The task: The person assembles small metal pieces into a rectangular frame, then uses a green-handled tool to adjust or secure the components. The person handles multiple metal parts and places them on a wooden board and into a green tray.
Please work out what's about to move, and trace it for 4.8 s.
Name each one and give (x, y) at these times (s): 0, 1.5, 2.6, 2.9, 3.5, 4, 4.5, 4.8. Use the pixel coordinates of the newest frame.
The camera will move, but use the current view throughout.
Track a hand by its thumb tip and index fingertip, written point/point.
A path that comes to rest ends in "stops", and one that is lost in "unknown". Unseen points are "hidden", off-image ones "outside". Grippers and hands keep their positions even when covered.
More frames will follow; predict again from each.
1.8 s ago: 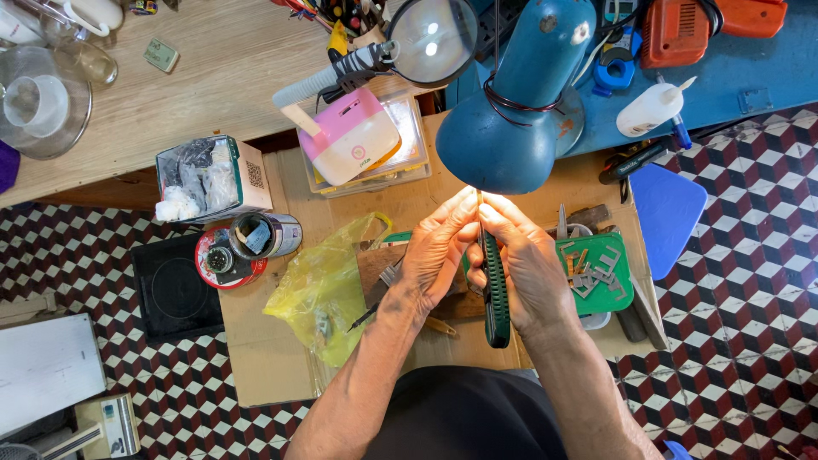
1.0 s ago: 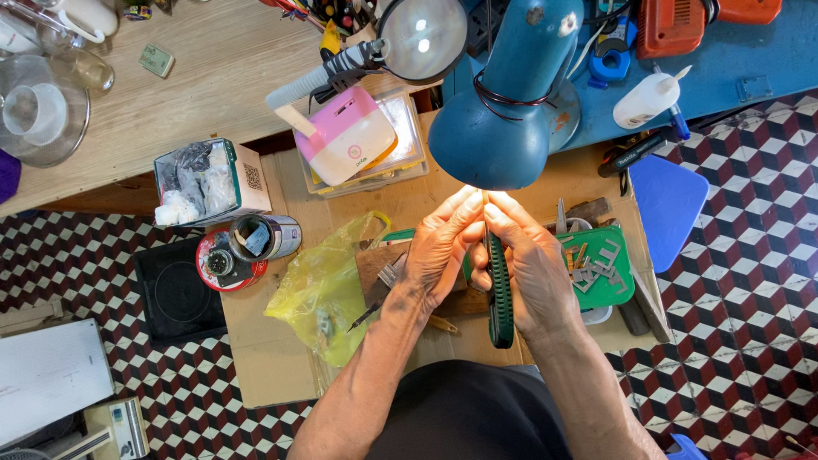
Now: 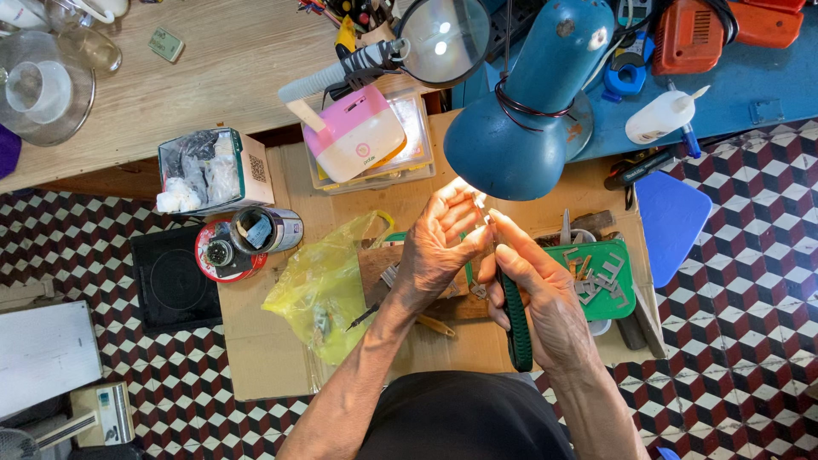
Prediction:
small metal piece: (483, 208) (465, 206) (489, 211) stops
right hand: (508, 252)/(493, 216) (498, 265)/(481, 232) (515, 257)/(497, 220) stops

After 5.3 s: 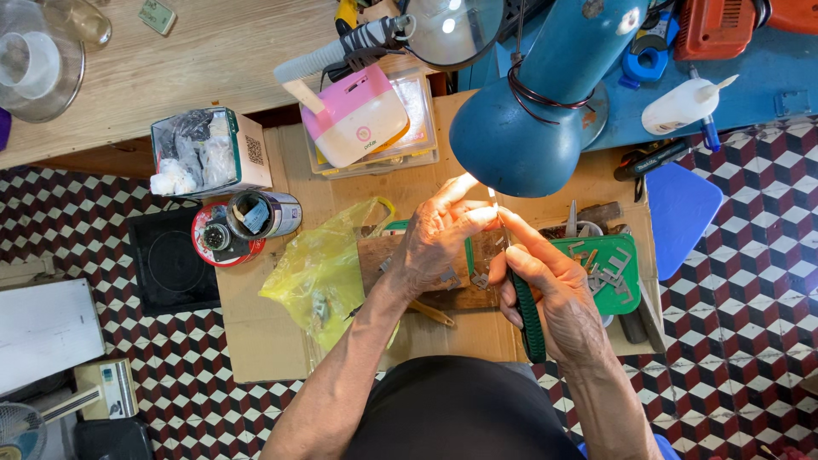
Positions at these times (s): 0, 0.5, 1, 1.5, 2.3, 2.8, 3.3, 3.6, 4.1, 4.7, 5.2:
left hand: (486, 213)/(489, 173) (489, 213)/(488, 171) (487, 212)/(487, 170) (485, 211)/(484, 171) (486, 209)/(488, 184) (488, 211)/(489, 184) (488, 211)/(490, 191) (488, 211)/(489, 194) (486, 209)/(489, 176) stops

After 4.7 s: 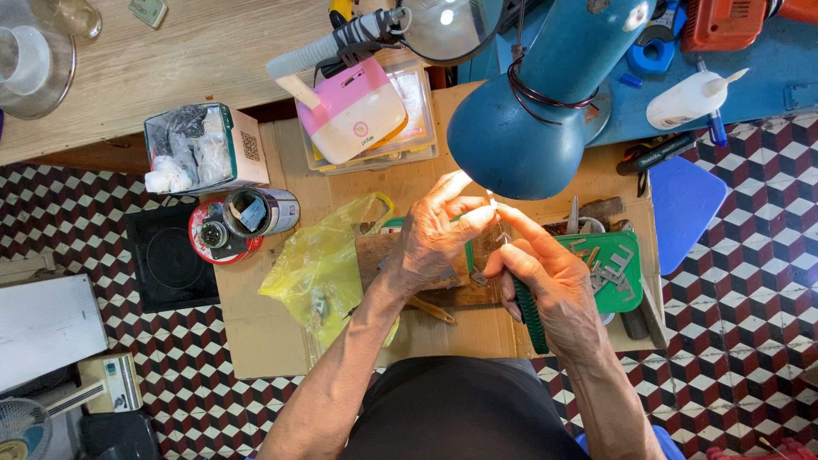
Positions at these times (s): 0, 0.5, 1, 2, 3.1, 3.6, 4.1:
green-handled utility knife: (519, 280) (519, 278) (517, 276) (511, 274) (510, 274) (514, 277) (500, 288)
small metal piece: (491, 197) (492, 199) (489, 200) (484, 198) (483, 199) (484, 200) (473, 206)
left hand: (487, 213)/(488, 170) (487, 211)/(488, 170) (483, 209)/(487, 167) (478, 210)/(476, 156) (478, 206)/(476, 155) (480, 210)/(481, 163) (462, 197)/(472, 185)
right hand: (512, 250)/(500, 208) (507, 248)/(499, 203) (503, 244)/(496, 202) (499, 244)/(493, 202) (498, 244)/(492, 200) (503, 241)/(491, 199) (493, 254)/(480, 217)

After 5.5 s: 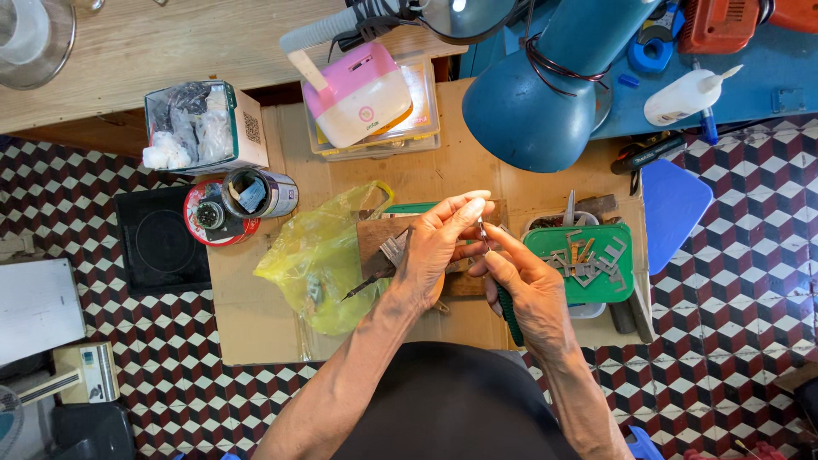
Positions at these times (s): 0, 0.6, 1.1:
green-handled utility knife: (501, 289) (502, 283) (503, 272)
small metal piece: (481, 220) (480, 214) (479, 202)
left hand: (473, 204)/(487, 196) (472, 199)/(486, 193) (472, 188)/(486, 180)
right hand: (493, 258)/(486, 227) (493, 253)/(485, 222) (494, 240)/(485, 211)

